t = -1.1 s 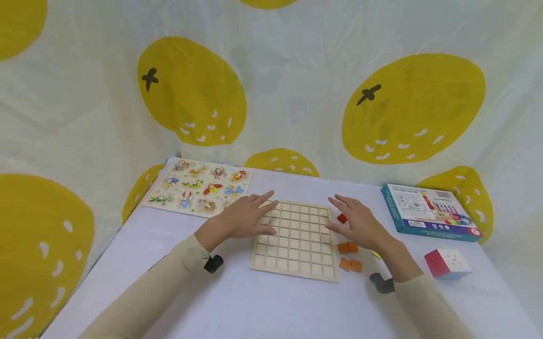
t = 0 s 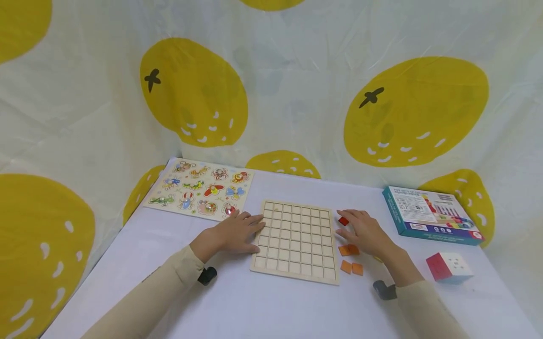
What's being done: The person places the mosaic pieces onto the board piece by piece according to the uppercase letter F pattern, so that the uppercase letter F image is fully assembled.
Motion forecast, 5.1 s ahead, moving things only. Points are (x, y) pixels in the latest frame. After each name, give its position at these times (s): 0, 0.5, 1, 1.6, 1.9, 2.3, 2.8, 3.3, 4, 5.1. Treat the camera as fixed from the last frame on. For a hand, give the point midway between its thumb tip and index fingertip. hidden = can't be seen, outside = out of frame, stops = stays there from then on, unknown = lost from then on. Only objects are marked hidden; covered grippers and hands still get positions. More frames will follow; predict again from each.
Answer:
red square mosaic tile: (344, 221) (344, 221) (344, 219) (343, 217) (335, 215) (298, 215) (287, 222) stops
right hand: (342, 224) (346, 221) (348, 222) (348, 222) (338, 217) (302, 221) (291, 226) (289, 224) (288, 222) (360, 223)

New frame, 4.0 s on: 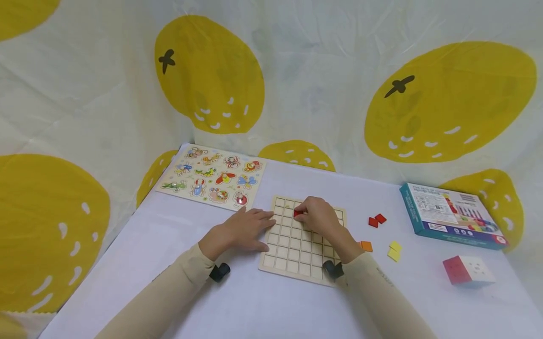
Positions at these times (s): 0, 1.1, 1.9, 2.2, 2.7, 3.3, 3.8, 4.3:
red square mosaic tile: (373, 222) (373, 222) (374, 221) (374, 213) (355, 207) (315, 215) (309, 214) (307, 214)
right hand: (300, 216) (375, 221) (380, 226) (379, 217) (360, 210) (320, 219) (314, 218) (313, 217)

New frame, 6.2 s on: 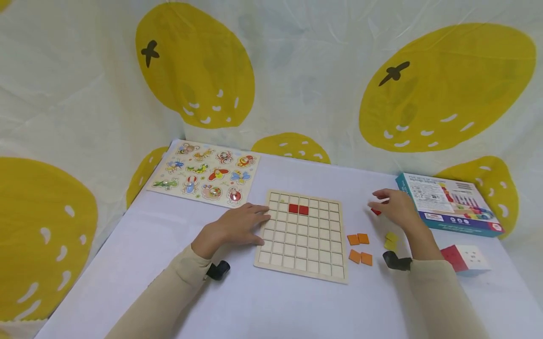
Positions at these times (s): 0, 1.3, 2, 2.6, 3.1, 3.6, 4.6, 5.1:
red square mosaic tile: (376, 211) (372, 212) (330, 205) (314, 212) stops
right hand: (376, 202) (378, 217) (335, 209) (319, 215) (319, 213) (319, 213) (340, 214) (367, 241)

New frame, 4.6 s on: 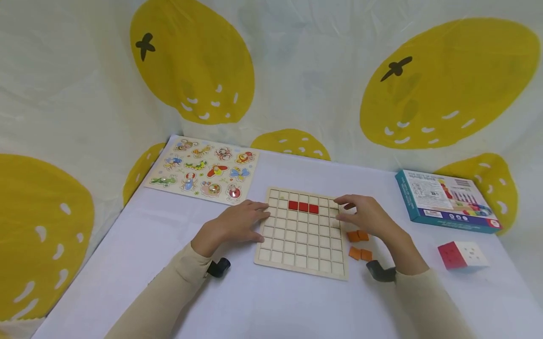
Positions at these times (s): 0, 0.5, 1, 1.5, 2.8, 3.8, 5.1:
orange square mosaic tile: (362, 235) (362, 235) (364, 236) (363, 235) (350, 219) (296, 216) (291, 214)
right hand: (341, 212) (367, 239) (370, 241) (370, 242) (357, 224) (302, 220) (297, 221)

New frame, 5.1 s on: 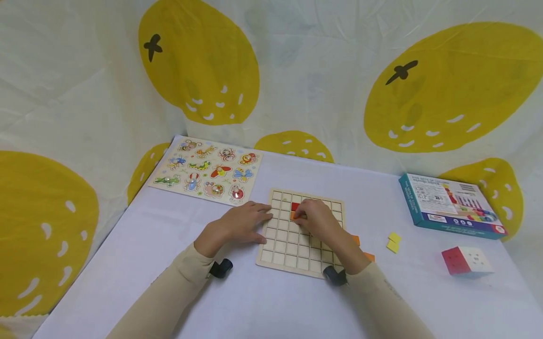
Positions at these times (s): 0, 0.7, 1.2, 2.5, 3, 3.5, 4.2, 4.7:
orange square mosaic tile: (356, 240) (356, 240) (356, 240) (353, 236) (318, 225) (296, 227) stops
right hand: (300, 223) (334, 223) (361, 242) (356, 241) (322, 229) (300, 229) stops

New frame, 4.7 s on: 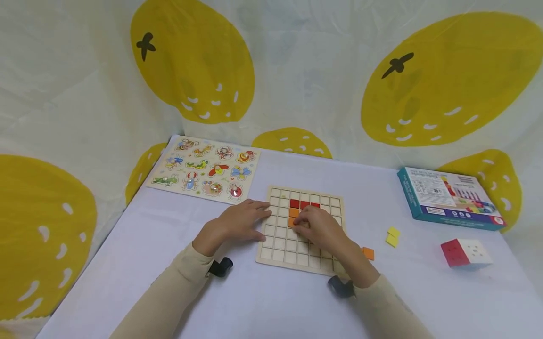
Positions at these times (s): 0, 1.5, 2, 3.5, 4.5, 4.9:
orange square mosaic tile: (368, 253) (369, 251) (364, 241) (295, 234) stops
right hand: (299, 230) (374, 256) (366, 245) (299, 237) (297, 240) (303, 240)

